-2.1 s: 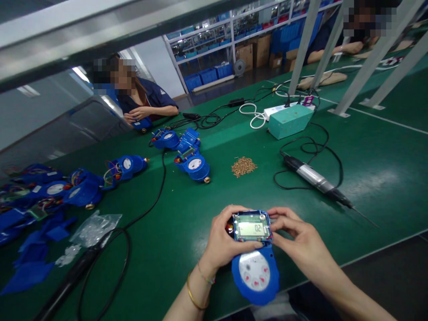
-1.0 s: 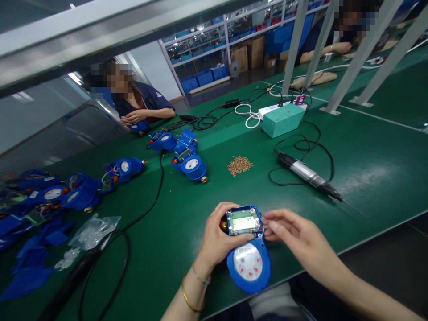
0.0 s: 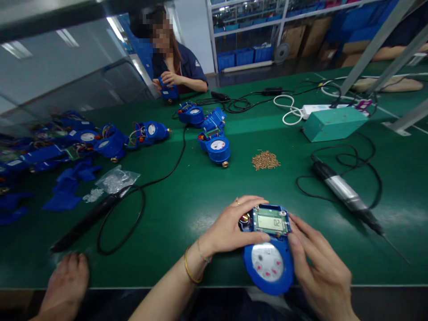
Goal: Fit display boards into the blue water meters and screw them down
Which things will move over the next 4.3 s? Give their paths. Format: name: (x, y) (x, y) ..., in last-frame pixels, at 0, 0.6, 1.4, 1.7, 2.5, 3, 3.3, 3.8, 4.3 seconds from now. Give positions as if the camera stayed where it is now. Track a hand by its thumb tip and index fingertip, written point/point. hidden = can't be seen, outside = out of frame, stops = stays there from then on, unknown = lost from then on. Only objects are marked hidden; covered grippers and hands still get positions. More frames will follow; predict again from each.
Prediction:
blue water meter: (267, 251) (267, 253) (261, 237) (259, 226) (261, 241) (264, 241) (268, 242) (270, 245) (271, 244)
small brass screw: hidden hidden hidden hidden (266, 160) (257, 199) (259, 205) (257, 206) (259, 203)
left hand: (274, 246)/(273, 206) (270, 245)/(268, 204) (267, 240)/(261, 208) (267, 240)/(260, 208) (268, 242)/(262, 209) (268, 242)/(258, 203) (273, 240)/(261, 205) stops
right hand: (292, 242)/(283, 223) (286, 229)/(282, 206) (282, 181)/(280, 179) (254, 160)/(255, 162) (265, 164)/(268, 164) (255, 198)/(261, 201) (254, 206)/(264, 211) (252, 206)/(264, 211) (255, 201)/(270, 202)

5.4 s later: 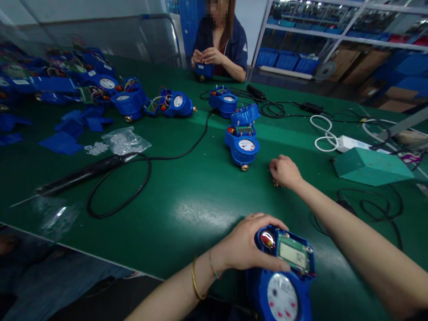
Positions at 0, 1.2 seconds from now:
left hand: (295, 278)/(290, 235) (294, 274)/(282, 231)
right hand: (265, 166)/(268, 164) (306, 279)/(304, 276)

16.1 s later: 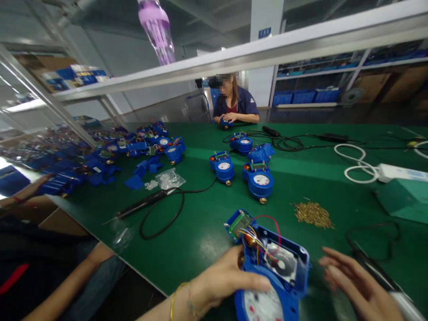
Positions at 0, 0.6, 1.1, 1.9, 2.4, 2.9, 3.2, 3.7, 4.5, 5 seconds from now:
blue water meter: (270, 284) outside outside outside outside outside outside outside outside outside
green display board in blue holder: (239, 225) (289, 256) (302, 246) (337, 262) (338, 263) (345, 274) (346, 278) (343, 280) (338, 283) (337, 283)
left hand: (271, 288)/(273, 257) (278, 269)/(281, 275) (298, 257)/(291, 246) (322, 267)/(306, 274) (319, 277)/(319, 287) (326, 285)/(327, 291) (338, 298)/(330, 298) (335, 300)/(324, 307) (328, 299)/(326, 314) (332, 304)/(323, 313)

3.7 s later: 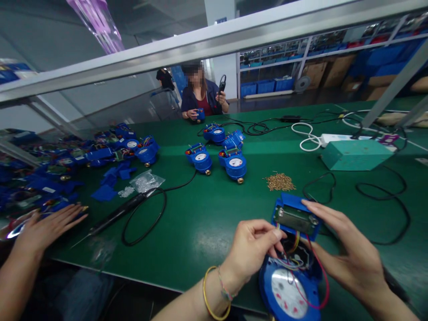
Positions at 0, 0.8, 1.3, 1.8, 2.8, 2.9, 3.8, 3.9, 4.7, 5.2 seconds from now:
blue water meter: (290, 279) (289, 276) (290, 276) (287, 276) (289, 277) (289, 275) (284, 273) stops
green display board in blue holder: (295, 218) (292, 221) (292, 221) (289, 221) (290, 221) (289, 222) (277, 224) (275, 222) stops
left hand: (290, 231)/(286, 241) (285, 232)/(287, 245) (288, 235)/(286, 246) (282, 232)/(280, 244) (285, 241)/(276, 200) (286, 245)/(283, 204) (272, 243)/(268, 209) (270, 241)/(267, 208) (266, 236)/(266, 209) (263, 238)/(265, 211)
right hand: (308, 232)/(309, 209) (301, 235)/(305, 209) (300, 237)/(304, 211) (299, 236)/(300, 211) (298, 236)/(295, 208) (299, 236)/(294, 207) (321, 236)/(315, 217) (323, 246)/(316, 234) (286, 239)/(276, 243) (282, 244)/(277, 253)

